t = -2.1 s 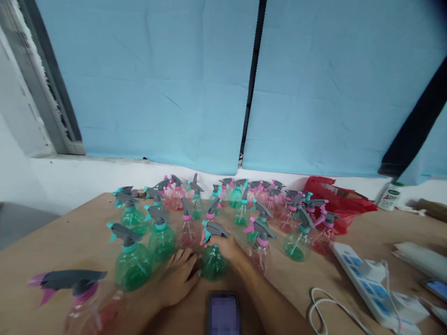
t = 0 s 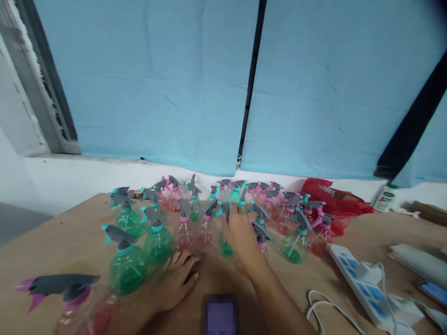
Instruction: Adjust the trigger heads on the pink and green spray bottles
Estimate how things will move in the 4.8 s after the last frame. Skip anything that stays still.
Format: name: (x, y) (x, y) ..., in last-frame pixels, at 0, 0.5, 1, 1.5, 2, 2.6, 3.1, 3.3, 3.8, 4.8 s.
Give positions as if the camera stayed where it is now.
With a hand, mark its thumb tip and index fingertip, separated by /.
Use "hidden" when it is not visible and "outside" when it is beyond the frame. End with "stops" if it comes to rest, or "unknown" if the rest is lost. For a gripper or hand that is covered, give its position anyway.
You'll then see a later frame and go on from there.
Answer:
green spray bottle with teal and grey trigger: (225, 238) (234, 232) stops
green spray bottle with teal and grey trigger: (259, 221) (256, 225) (254, 228) (262, 193) (212, 248) (213, 256) stops
right hand: (227, 216)/(228, 206) (240, 205)/(238, 203) (262, 211)/(264, 214) (277, 197)/(281, 189) (212, 223)/(215, 220) (208, 230)/(210, 224) (203, 240)/(197, 230) (208, 242)/(197, 231) (211, 241)/(203, 241) (210, 240)/(205, 243)

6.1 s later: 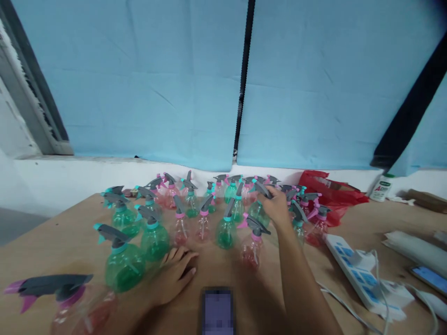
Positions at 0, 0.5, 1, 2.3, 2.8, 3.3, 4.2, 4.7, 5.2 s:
green spray bottle with teal and grey trigger: (260, 210) (253, 218) (246, 223) stops
pink spray bottle with pink and grey trigger: (252, 248) (252, 248) (252, 248) (205, 257) (205, 260) (206, 259) (204, 258) (252, 229) (256, 243)
right hand: (259, 193)/(258, 192) (249, 205)/(248, 206) (252, 205)/(251, 201) (203, 240)/(199, 241) (200, 244)/(193, 245) (201, 242)/(191, 240) (192, 241)/(187, 240) (243, 203)/(240, 200) (262, 225)/(263, 227)

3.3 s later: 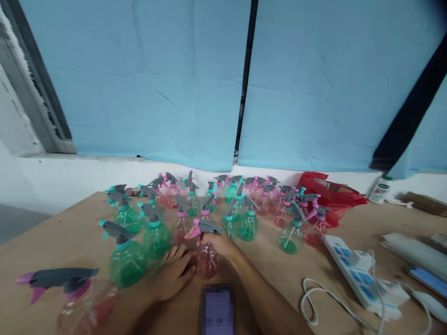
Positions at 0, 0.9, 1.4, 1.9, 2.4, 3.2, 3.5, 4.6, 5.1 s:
green spray bottle with teal and grey trigger: (228, 224) (228, 224) (228, 224) (228, 224) (228, 224) (222, 229) (222, 235) (217, 246) (217, 245)
pink spray bottle with pink and grey trigger: (207, 256) (206, 255) (252, 227) (255, 241) (257, 245) stops
right hand: (202, 240)/(192, 238) (193, 239)/(189, 238) (244, 202)/(241, 199) (262, 224)/(262, 226) (253, 215)/(246, 203) (217, 211)/(225, 198) (217, 215)/(217, 207) (214, 229)/(207, 226) (213, 227)/(208, 225)

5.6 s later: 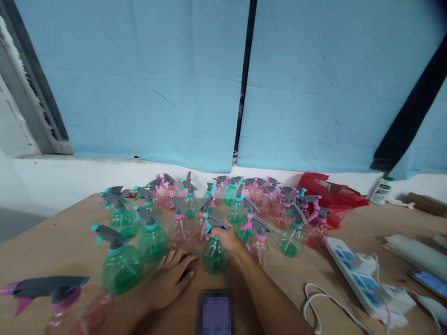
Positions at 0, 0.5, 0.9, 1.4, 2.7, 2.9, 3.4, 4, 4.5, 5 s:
green spray bottle with teal and grey trigger: (214, 250) (214, 251) (218, 241) (221, 233) (223, 225) stops
small pink spray bottle with grey trigger: (200, 225) (200, 225) (200, 225) (200, 225) (200, 225) (200, 224) (201, 232) (209, 248) (209, 253) (210, 254)
right hand: (211, 232)/(206, 232) (208, 230)/(207, 232) (218, 220)/(222, 209) (223, 216)/(224, 205) (200, 236)/(193, 213) (200, 234)/(194, 214) (202, 230)/(209, 218) (205, 228)/(199, 222) (207, 236)/(201, 237) (207, 237)/(201, 236)

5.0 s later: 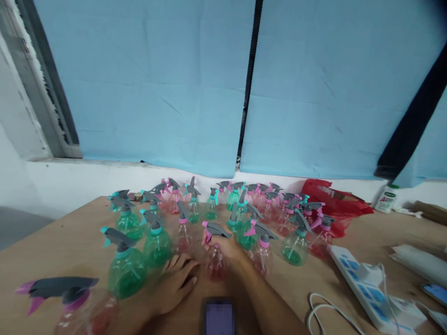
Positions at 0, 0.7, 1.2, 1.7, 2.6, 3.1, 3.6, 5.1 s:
small pink spray bottle with grey trigger: (216, 258) (215, 256) (214, 255) (213, 248) (208, 233) (212, 221) stops
small pink spray bottle with grey trigger: (184, 233) (184, 233) (184, 233) (184, 233) (184, 233) (184, 233) (181, 236) (216, 260)
left hand: (195, 278)/(200, 266) (196, 278)/(200, 266) (195, 278)/(199, 266) (195, 277)/(197, 260) (196, 279)/(198, 268) (193, 271)/(199, 262) (190, 275)/(186, 290) (191, 283)/(182, 297)
right hand: (212, 241)/(205, 240) (210, 240)/(201, 239) (210, 240)/(200, 235) (210, 227)/(214, 217) (209, 236)/(213, 223) (191, 234)/(190, 229) (180, 218)/(180, 218) (209, 244)/(200, 240)

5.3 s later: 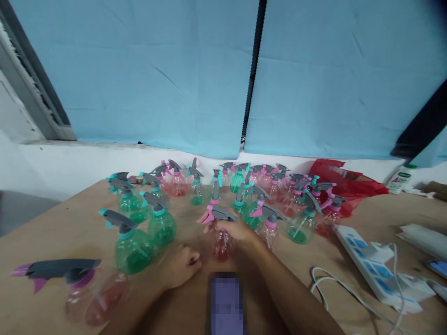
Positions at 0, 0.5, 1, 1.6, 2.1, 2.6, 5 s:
small pink spray bottle with grey trigger: (222, 239) (222, 239) (223, 239) (223, 240) (223, 239) (221, 237) (194, 206)
left hand: (196, 261)/(187, 272) (196, 261)/(186, 269) (197, 261)/(186, 271) (197, 261)/(187, 271) (197, 261)/(187, 272) (198, 262)/(187, 272) (195, 253)/(198, 252)
right hand: (216, 226)/(205, 224) (218, 227)/(212, 228) (218, 227)/(212, 228) (217, 227)/(209, 226) (217, 227)/(206, 223) (213, 223)/(208, 213) (157, 206)/(158, 204)

